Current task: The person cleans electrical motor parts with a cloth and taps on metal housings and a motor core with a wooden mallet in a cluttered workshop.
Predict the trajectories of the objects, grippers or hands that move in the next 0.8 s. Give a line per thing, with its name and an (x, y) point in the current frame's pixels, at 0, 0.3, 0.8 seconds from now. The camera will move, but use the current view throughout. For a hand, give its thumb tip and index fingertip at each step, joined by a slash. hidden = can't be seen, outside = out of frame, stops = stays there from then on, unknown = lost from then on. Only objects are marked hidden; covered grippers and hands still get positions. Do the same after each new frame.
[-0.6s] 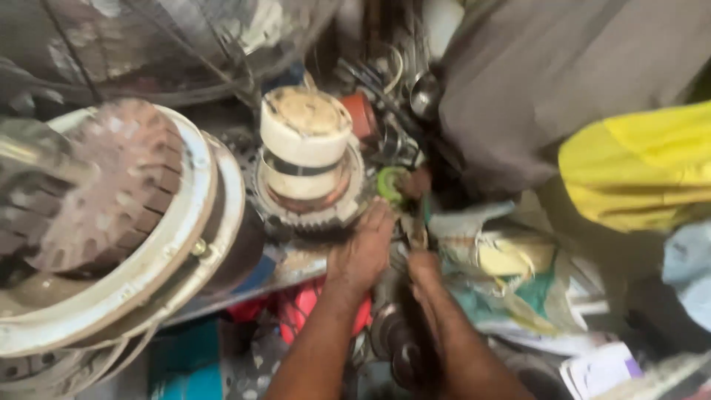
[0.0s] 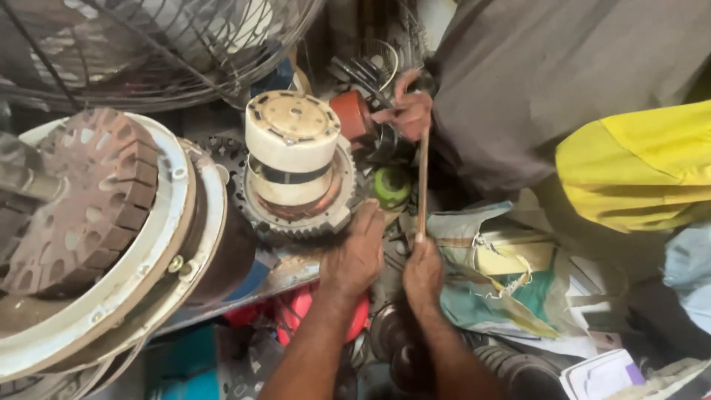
wooden stick with reddish cloth on its end: (422, 161) (423, 139) (409, 125)
left hand: (379, 236)/(382, 213) (380, 225)/(383, 204) (393, 289)/(392, 265)
right hand: (413, 254)/(408, 251) (408, 230)/(402, 235) (410, 226)/(410, 234)

